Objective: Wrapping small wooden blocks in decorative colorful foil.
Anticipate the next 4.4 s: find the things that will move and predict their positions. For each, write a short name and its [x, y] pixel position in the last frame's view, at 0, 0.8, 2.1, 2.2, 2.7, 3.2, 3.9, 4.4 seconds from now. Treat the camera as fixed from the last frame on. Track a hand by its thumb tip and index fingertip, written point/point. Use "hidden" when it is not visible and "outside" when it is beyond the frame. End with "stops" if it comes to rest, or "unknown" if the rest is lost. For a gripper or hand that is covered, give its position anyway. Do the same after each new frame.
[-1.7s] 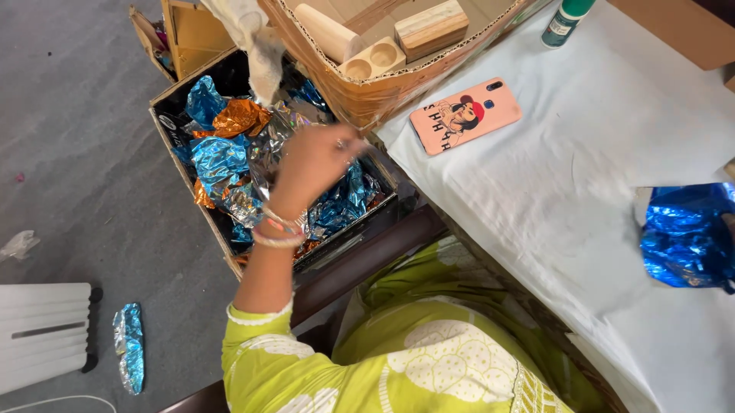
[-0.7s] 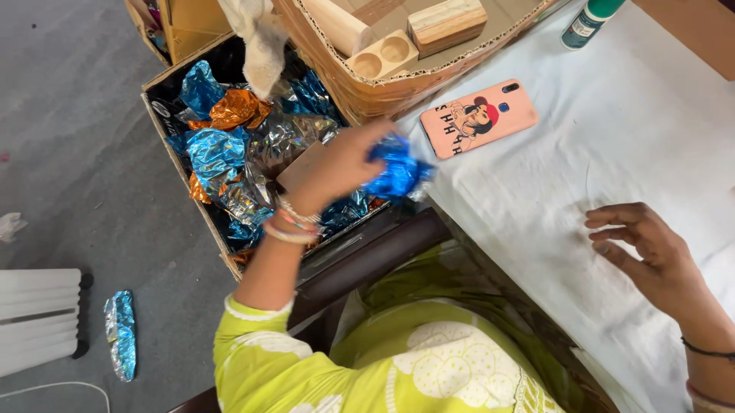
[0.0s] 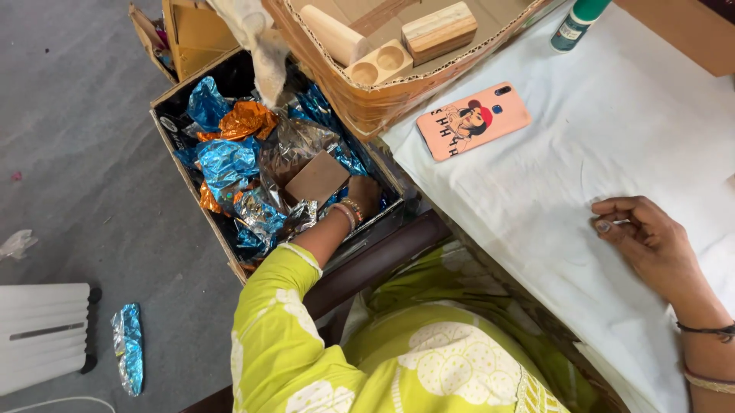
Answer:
dark blue foil scrap: [382, 191] [368, 206] hidden hidden hidden hidden hidden hidden
large blue and silver holographic foil sheet: [295, 148] [307, 136] [361, 169] [366, 167] [364, 187] [355, 206] [352, 198] [366, 246]
crumpled orange foil: [245, 122] [245, 122] [256, 141] [259, 141] [266, 126] [269, 147] [277, 147] [264, 133]
crumpled silver and light blue foil: [230, 168] [230, 168] [292, 209] [292, 208] [304, 209] [315, 207] [321, 199] [310, 189]
left hand: [374, 200]/[373, 198] [287, 121]/[280, 116] [427, 210]/[434, 196] [426, 216]/[427, 218] [336, 187]/[331, 159] [323, 166]/[318, 172] [327, 188]/[328, 181] [301, 152]/[300, 153]
right hand: [606, 228]/[600, 209] [589, 256]/[578, 229] [445, 224]/[433, 181] [440, 216]/[417, 181] [441, 216]/[442, 208] [446, 248]/[438, 232] [436, 246]/[425, 237] [459, 272]/[447, 262]

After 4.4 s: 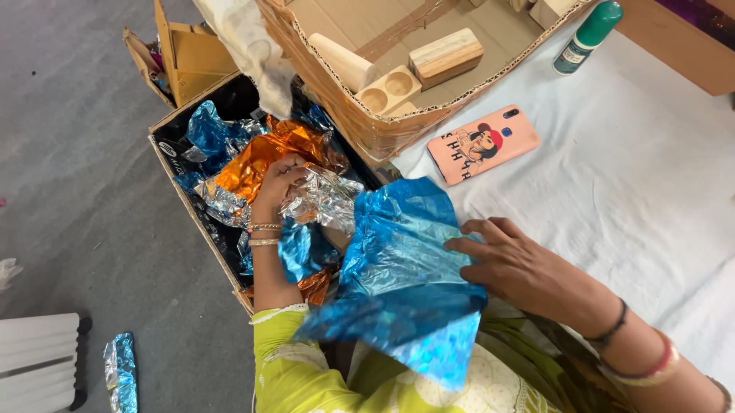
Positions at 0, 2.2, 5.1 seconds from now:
large blue and silver holographic foil sheet: [402, 275] [662, 138] hidden
crumpled orange foil: [271, 153] [257, 163] [330, 167]
crumpled silver and light blue foil: [318, 206] [329, 191] [319, 196]
small brown cardboard piece: [318, 194] [318, 194] [388, 208]
left hand: [305, 168]/[304, 170] [310, 147]/[310, 140] [374, 224]/[374, 184]
right hand: [481, 289]/[469, 280] [712, 154]/[731, 145] unknown

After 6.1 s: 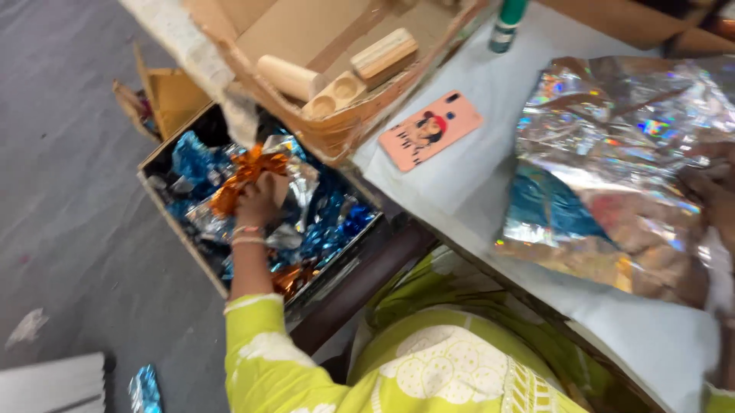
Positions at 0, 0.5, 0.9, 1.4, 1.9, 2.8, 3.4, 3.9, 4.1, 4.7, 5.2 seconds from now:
large blue and silver holographic foil sheet: [620, 172] [646, 198] [670, 208] [665, 197] [678, 193] [680, 170] [653, 185] [654, 188] [658, 186] [660, 194] [662, 193]
crumpled orange foil: [246, 178] [451, 232] [451, 232] hidden hidden hidden hidden hidden hidden hidden hidden
small brown cardboard piece: [277, 188] [328, 216] [328, 216] hidden hidden hidden hidden hidden hidden hidden hidden
left hand: [289, 214]/[266, 174] [457, 172]/[441, 168] [628, 157]/[615, 111] [619, 107]/[603, 72] [642, 122]/[663, 70] [647, 89]/[678, 58] [627, 70]/[640, 69] [622, 81]/[646, 71] [623, 82]/[643, 73] [618, 78]/[633, 74] [621, 78]/[644, 68]
right hand: [686, 174]/[695, 166] outside outside outside outside [690, 274]/[700, 278] outside outside outside outside outside

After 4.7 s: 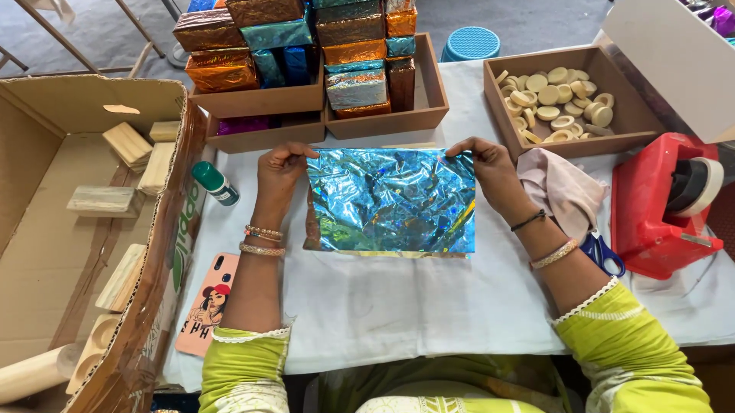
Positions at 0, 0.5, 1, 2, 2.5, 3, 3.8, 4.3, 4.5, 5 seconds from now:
large blue and silver holographic foil sheet: [392, 201] [391, 200] [394, 201] [399, 203] [402, 208] [398, 204] [408, 227] [408, 228] stops
left hand: [307, 159]/[310, 154] [309, 158]/[312, 146] [308, 159]/[314, 153] [337, 171]/[335, 163] [341, 177]/[342, 168] [350, 176]/[337, 153] [342, 198]/[354, 181] [343, 199]/[359, 184] [345, 198]/[359, 183] [372, 201]/[376, 182]
right hand: [457, 162]/[449, 153] [457, 162]/[446, 157] [466, 159]/[452, 149] [460, 156]/[459, 147] [438, 169]/[435, 149] [431, 173]/[441, 142] [449, 165]/[445, 145] [415, 209]/[401, 184] [426, 200]/[411, 183] [425, 206]/[413, 189]

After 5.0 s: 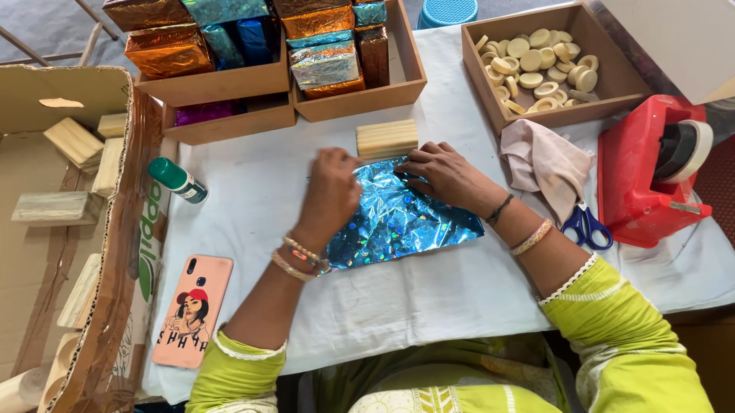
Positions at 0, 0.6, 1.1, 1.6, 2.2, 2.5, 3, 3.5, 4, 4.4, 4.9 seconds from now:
blue-handled scissors: [583, 219] [583, 219] [583, 219] [583, 219] [583, 219] [581, 218] [577, 217] [578, 247] [579, 269] [523, 252] [505, 236]
left hand: [352, 185]/[356, 165] [387, 205]/[372, 166] [366, 213]/[330, 185] [387, 171]/[377, 169] [393, 175]/[393, 161] [388, 170]/[390, 160] [398, 164]/[396, 159] [398, 170]/[399, 165] [400, 171]/[400, 165] [404, 176]/[403, 170] [404, 182]/[403, 175]
right hand: [408, 187]/[395, 170] [414, 184]/[407, 156] [431, 177]/[439, 157] [434, 181]/[453, 159] [439, 162]/[444, 151] [488, 139]/[501, 130] [585, 233]/[595, 230] [579, 267]/[598, 254] [582, 294]/[597, 248] [532, 281]/[508, 238] [521, 253]/[488, 244]

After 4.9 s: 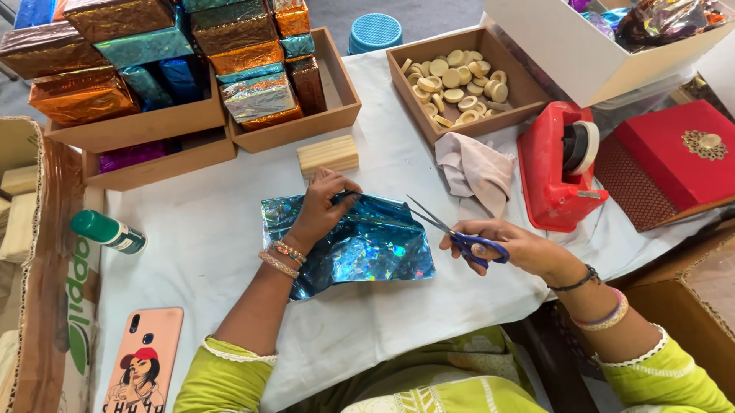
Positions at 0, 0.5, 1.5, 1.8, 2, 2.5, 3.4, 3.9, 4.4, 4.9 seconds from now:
large blue and silver holographic foil sheet: [348, 242] [349, 243] [354, 243] [355, 243] [355, 243] [355, 245] [360, 250] [366, 251] [367, 258] [368, 257]
blue-handled scissors: [461, 239] [453, 231] [444, 232] [439, 229] [439, 228] [436, 223] stops
left hand: [360, 199]/[358, 192] [362, 204]/[362, 199] [368, 208]/[371, 201] [369, 208]/[372, 201] [371, 208]/[372, 202] [372, 211]/[374, 200] [378, 217]/[380, 200] [380, 218]/[383, 197] [382, 221]/[385, 198] [383, 223]/[383, 200]
right hand: [477, 252]/[446, 248] [465, 245]/[440, 237] [456, 249]/[433, 243] [445, 246]/[430, 242] [446, 245]/[430, 243] [445, 240]/[432, 239] [445, 241]/[435, 242] stops

